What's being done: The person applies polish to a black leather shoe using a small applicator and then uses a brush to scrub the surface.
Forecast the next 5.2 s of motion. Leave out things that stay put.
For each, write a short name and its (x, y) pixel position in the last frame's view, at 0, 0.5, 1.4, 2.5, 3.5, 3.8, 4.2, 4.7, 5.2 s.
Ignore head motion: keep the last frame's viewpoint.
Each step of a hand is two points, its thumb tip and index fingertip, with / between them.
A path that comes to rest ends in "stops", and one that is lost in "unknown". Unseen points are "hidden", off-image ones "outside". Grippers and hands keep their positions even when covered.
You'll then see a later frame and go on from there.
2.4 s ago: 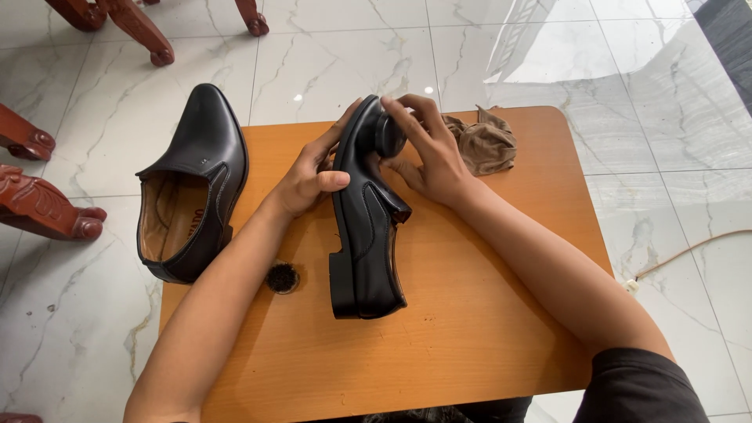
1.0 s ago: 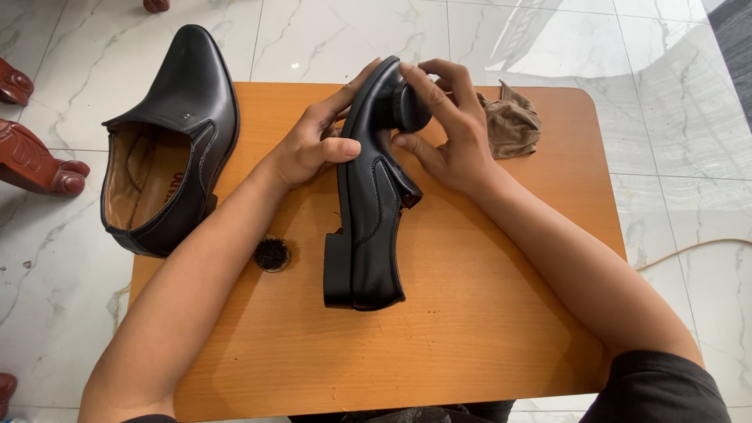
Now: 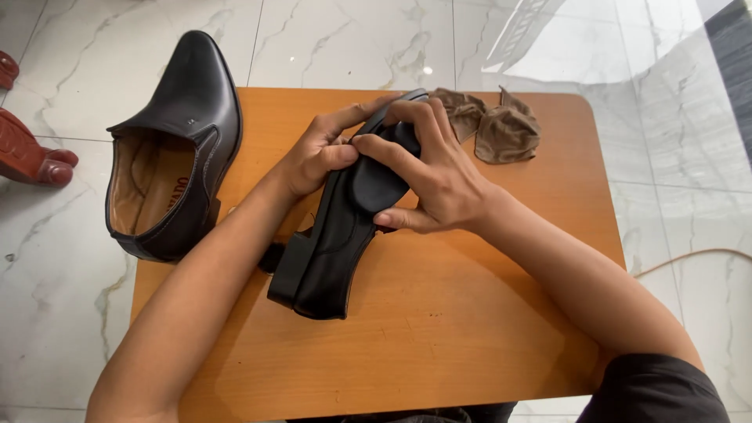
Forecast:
black leather slip-on shoe: (341, 217) (352, 212) (355, 217) (351, 197) (360, 200) (351, 191) (347, 186) (370, 180) (393, 194)
black oval shoe brush: (381, 174) (396, 172) (406, 167) (408, 137) (429, 130) (434, 110) (424, 110) (441, 122) (485, 89)
left hand: (353, 154)/(396, 101) (361, 163)/(396, 101) (361, 172)/(395, 105) (353, 142)/(384, 95) (360, 138)/(387, 80) (355, 125)/(387, 67) (345, 119)/(372, 64) (382, 111)/(398, 63) (385, 116)/(407, 73)
right hand: (370, 219)/(362, 141) (383, 223)/(394, 132) (389, 208)/(395, 136) (395, 154)/(403, 89) (412, 153)/(419, 78) (412, 134)/(428, 52) (409, 124)/(418, 58) (427, 123)/(432, 98) (513, 61)/(477, 71)

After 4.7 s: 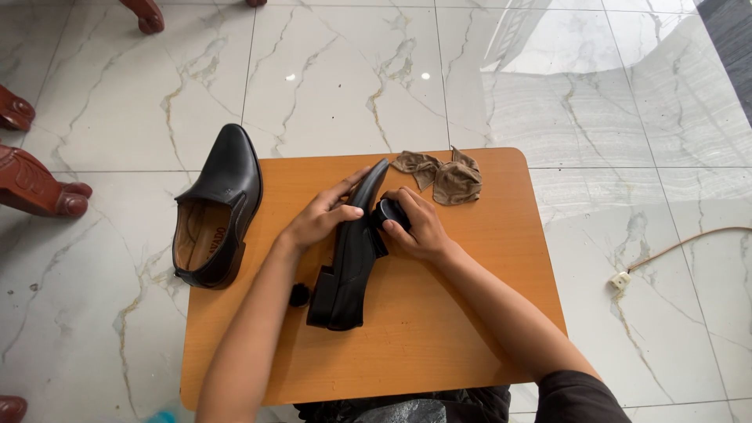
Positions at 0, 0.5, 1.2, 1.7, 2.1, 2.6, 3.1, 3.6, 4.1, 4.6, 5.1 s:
black leather slip-on shoe: (351, 249) (360, 273) (372, 223) (375, 249) (377, 250) (369, 245) (369, 243) (370, 246) (369, 247) (361, 249) (358, 251)
black oval shoe brush: (391, 215) (419, 189) (435, 184) (397, 184) (400, 189) (395, 182) (389, 197) (393, 192) (396, 196) (384, 202) (393, 197)
small wooden-handled applicator brush: (298, 294) (298, 294) (299, 209) stops
left hand: (355, 214)/(366, 168) (353, 238)/(369, 191) (369, 182)/(390, 147) (351, 204)/(369, 172) (356, 202)/(372, 170) (359, 200)/(370, 166) (350, 190)/(365, 166) (355, 192)/(373, 170) (354, 189)/(368, 169) (345, 193)/(366, 171) (353, 198)/(378, 177)
right hand: (381, 221)/(387, 196) (432, 179)/(416, 172) (459, 167)/(433, 176) (392, 196)/(394, 157) (407, 200)/(401, 166) (396, 195)/(399, 159) (396, 203)/(398, 179) (397, 204)/(402, 180) (402, 202)/(403, 182) (395, 212)/(394, 188) (391, 214)/(399, 175)

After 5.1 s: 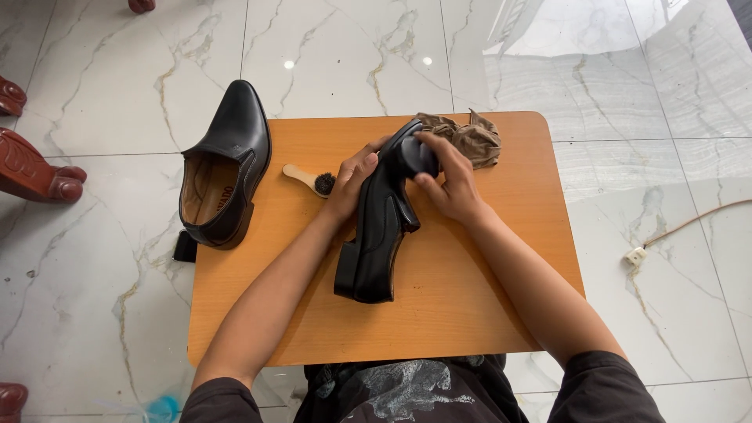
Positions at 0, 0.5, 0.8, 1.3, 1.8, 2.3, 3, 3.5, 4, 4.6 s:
black oval shoe brush: (416, 155) (416, 152) (413, 174) (424, 173) (405, 202) (404, 205) (403, 201) (396, 198) (406, 171) (420, 149)
left hand: (374, 158)/(397, 139) (372, 156)/(393, 137) (378, 161)/(398, 140) (394, 170)/(399, 144) (386, 166)/(398, 140) (384, 170)/(399, 145) (381, 168)/(398, 145) (371, 167)/(394, 141) stops
right hand: (414, 172)/(421, 133) (417, 170)/(420, 125) (431, 167)/(417, 147) (435, 153)/(445, 145) (411, 181)/(430, 189) (406, 192)/(416, 189) (405, 193)/(418, 182) (391, 222)/(414, 192) (402, 192)/(422, 168) (411, 165)/(440, 143)

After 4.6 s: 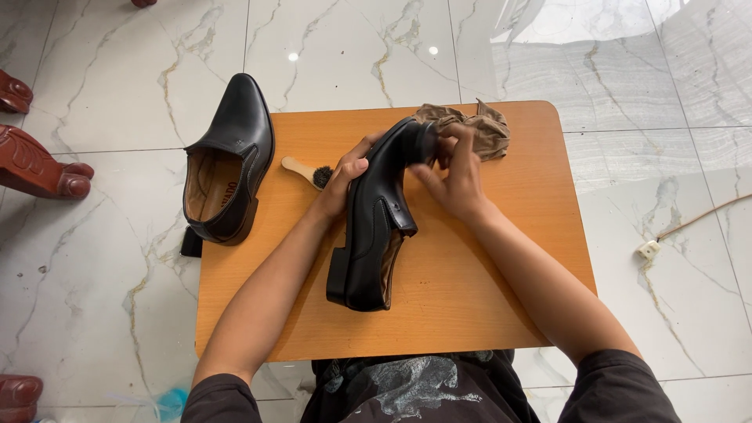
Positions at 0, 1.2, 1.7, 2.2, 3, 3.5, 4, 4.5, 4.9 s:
black leather slip-on shoe: (374, 217) (375, 217) (366, 206) (361, 212) (353, 214) (345, 208) (357, 199) (362, 229) (358, 216)
black oval shoe brush: (421, 143) (426, 132) (402, 163) (422, 147) (391, 191) (385, 201) (401, 166) (408, 157) (401, 159)
left hand: (366, 163)/(393, 135) (373, 164)/(392, 135) (347, 173)/(373, 167) (350, 170)/(380, 161) (345, 169)/(380, 156) (337, 157)/(376, 153) (338, 153)/(366, 139) (374, 170)/(385, 153) (355, 150)/(360, 143)
right hand: (412, 159)/(442, 136) (423, 145)/(441, 116) (401, 184)/(414, 142) (408, 161)/(429, 129) (388, 218)/(393, 167) (386, 234)/(379, 176) (396, 186)/(405, 140) (407, 176)/(415, 130) (399, 180)/(407, 131)

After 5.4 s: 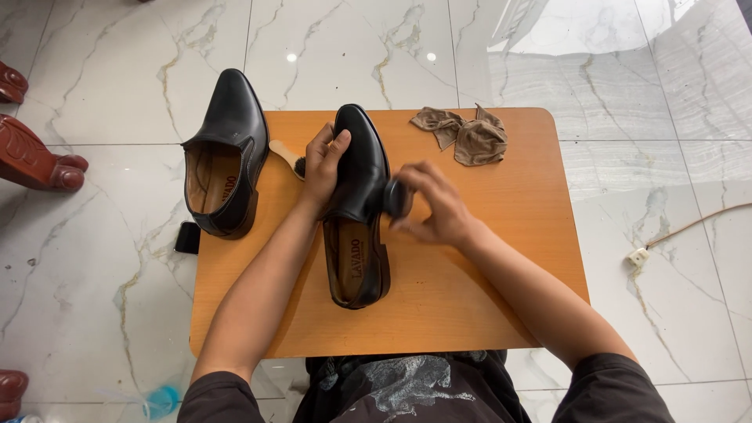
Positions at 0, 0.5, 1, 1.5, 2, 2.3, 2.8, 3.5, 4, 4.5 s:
black leather slip-on shoe: (356, 206) (354, 204) (362, 203) (351, 195) (351, 202) (359, 196) (355, 182) stops
black oval shoe brush: (396, 199) (391, 189) (395, 206) (382, 229) (387, 203) (399, 188) (398, 167) (392, 169) (389, 168) (391, 159)
left hand: (347, 132)/(350, 142) (339, 131)/(348, 143) (334, 130)/(332, 156) (335, 118)/(353, 131) (333, 126)/(350, 150) (352, 137)/(355, 146) (338, 201)/(303, 78) (327, 173)/(320, 118) (391, 195)/(379, 85) (392, 210)/(378, 92)
right hand: (386, 227)/(397, 172) (386, 220)/(399, 162) (389, 234)/(401, 177) (380, 260)/(371, 216) (384, 230)/(382, 181) (392, 212)/(398, 161) (393, 190)/(405, 141) (388, 193)/(398, 143) (384, 192)/(396, 142) (387, 181)/(400, 134)

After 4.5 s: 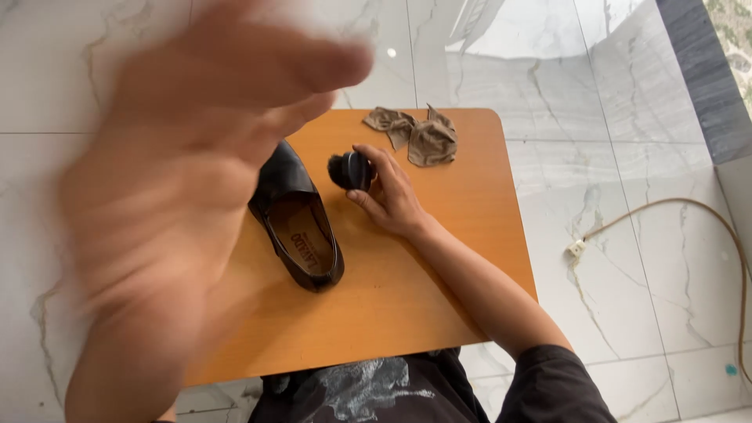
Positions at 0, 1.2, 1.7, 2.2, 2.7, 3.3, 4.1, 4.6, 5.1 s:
black leather slip-on shoe: (294, 209) (353, 162) (362, 155) (358, 166) (356, 164) (350, 180) (350, 174) (341, 189) (340, 184)
black oval shoe brush: (350, 170) (319, 200) (318, 192) (320, 205) (324, 213) (314, 252) (325, 238) (345, 204) (341, 217)
left hand: (341, 233)/(324, 109) (330, 152)/(351, 145) (278, 195)/(307, 179) (298, 173)/(330, 145) (330, 177)/(337, 135) (338, 173)/(350, 168) (339, 176)/(331, 179) (344, 175)/(343, 179) (343, 171)/(339, 178)
right hand: (346, 193)/(359, 145) (309, 233)/(300, 195) (302, 221)/(298, 181) (305, 231)/(302, 190) (310, 243)/(310, 195) (305, 274)/(311, 239) (315, 254)/(321, 226) (333, 225)/(344, 192) (322, 237)/(344, 208)

